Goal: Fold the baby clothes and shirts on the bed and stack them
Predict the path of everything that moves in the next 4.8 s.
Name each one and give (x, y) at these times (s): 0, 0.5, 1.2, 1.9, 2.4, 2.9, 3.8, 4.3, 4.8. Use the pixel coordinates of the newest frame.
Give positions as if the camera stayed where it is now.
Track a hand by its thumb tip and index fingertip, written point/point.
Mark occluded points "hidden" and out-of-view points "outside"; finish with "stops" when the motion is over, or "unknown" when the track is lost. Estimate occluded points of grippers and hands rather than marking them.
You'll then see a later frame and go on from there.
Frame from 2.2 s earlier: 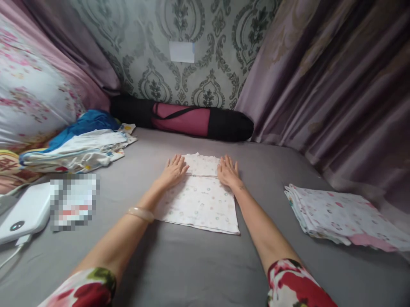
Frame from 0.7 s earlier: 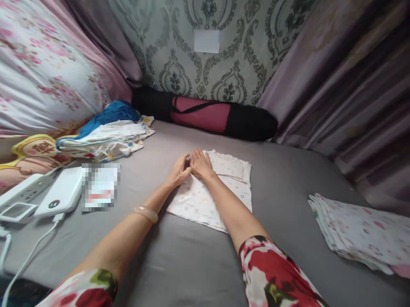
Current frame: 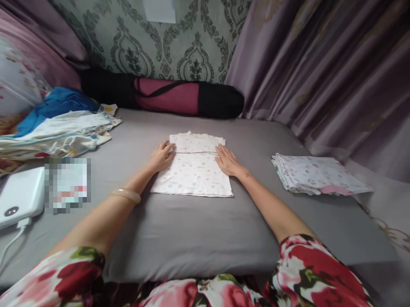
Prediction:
white baby shirt with pastel print: (195, 165) (195, 165) (195, 165) (196, 166) (196, 166) (196, 165) (198, 148) stops
left hand: (173, 153)/(176, 146) (202, 178)/(202, 164) (160, 198)/(171, 192) (154, 194)/(161, 192) (155, 193)/(163, 192) (156, 190)/(160, 191) (171, 135)/(173, 133) (174, 133)/(174, 133) (176, 131)/(170, 129)
right hand: (216, 158)/(215, 148) (205, 170)/(202, 158) (230, 207)/(218, 197) (233, 196)/(227, 192) (234, 194)/(228, 192) (237, 190)/(231, 192) (227, 141)/(225, 137) (227, 141)/(224, 138) (226, 137)/(226, 138)

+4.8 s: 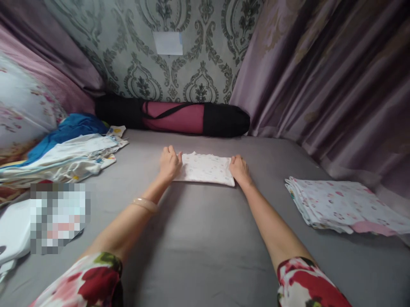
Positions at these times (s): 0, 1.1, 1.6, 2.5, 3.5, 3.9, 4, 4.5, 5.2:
white baby shirt with pastel print: (205, 169) (202, 169) (202, 169) (202, 169) (202, 169) (202, 169) (203, 170) (208, 204) (206, 206)
left hand: (180, 153)/(174, 151) (195, 165)/(194, 158) (192, 167)/(189, 158) (192, 167)/(192, 159) (176, 169)/(172, 173) unknown
right hand: (233, 158)/(232, 158) (201, 167)/(199, 158) (196, 167)/(194, 159) (215, 166)/(219, 158) (229, 169)/(230, 173) (225, 170)/(226, 175) (226, 171)/(228, 178) (234, 203)/(243, 212) (240, 193)/(240, 193)

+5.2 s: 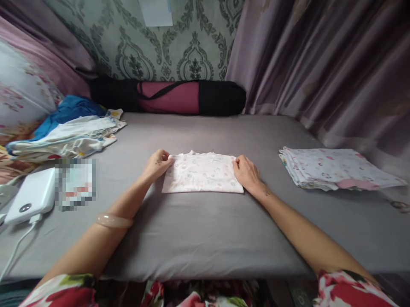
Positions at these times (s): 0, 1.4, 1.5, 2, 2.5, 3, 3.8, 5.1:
white baby shirt with pastel print: (203, 173) (203, 171) (203, 171) (203, 171) (203, 171) (203, 171) (204, 173) (200, 163)
left hand: (173, 161)/(171, 159) (200, 173)/(199, 160) (201, 172)/(200, 159) (190, 175)/(191, 161) (186, 181)/(186, 163) (200, 188)/(199, 167) (188, 160)/(187, 154) (166, 171)/(181, 169)
right hand: (235, 162)/(236, 163) (201, 171)/(199, 160) (205, 170)/(205, 157) (214, 171)/(217, 157) (221, 176)/(224, 159) (202, 184)/(202, 166) (222, 160)/(219, 157) (233, 173)/(222, 174)

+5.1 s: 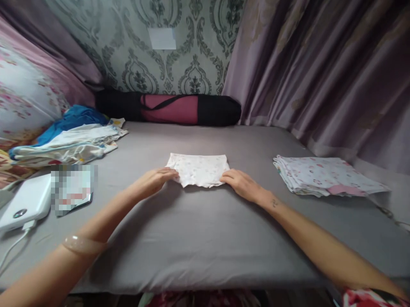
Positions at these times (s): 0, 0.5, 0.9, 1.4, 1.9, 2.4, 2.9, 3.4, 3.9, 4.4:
left hand: (166, 176)/(180, 175) (191, 169)/(195, 165) (195, 166)/(195, 158) (196, 167)/(197, 159) (195, 171)/(196, 162) (189, 167)/(188, 159) (176, 158)/(178, 155) (162, 150)/(167, 149) stops
right hand: (230, 179)/(220, 180) (204, 170)/(201, 162) (199, 165)/(199, 157) (198, 167)/(198, 158) (198, 171)/(197, 160) (207, 166)/(207, 158) (213, 164)/(215, 156) (188, 170)/(191, 160) (175, 167)/(179, 158) (162, 165)/(169, 156)

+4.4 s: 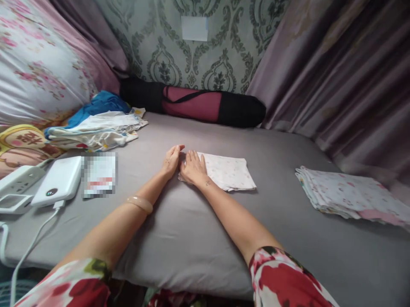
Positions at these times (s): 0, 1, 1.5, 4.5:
white baby shirt with pastel print: (218, 171) (218, 171) (217, 172) (382, 194)
left hand: (180, 146)/(185, 147) (206, 166)/(206, 157) (191, 159)/(188, 157) (348, 184)/(338, 183)
right hand: (181, 162)/(187, 153) (231, 167)/(234, 158) (255, 167)/(249, 168) outside

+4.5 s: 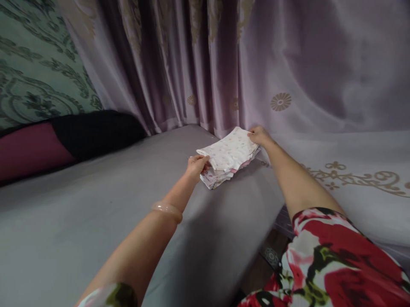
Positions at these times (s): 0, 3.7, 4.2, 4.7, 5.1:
white baby shirt with pastel print: (229, 151) (198, 163) stops
right hand: (249, 134)/(247, 135) (138, 218)/(142, 215) (117, 218)/(118, 219) outside (25, 200)/(27, 203)

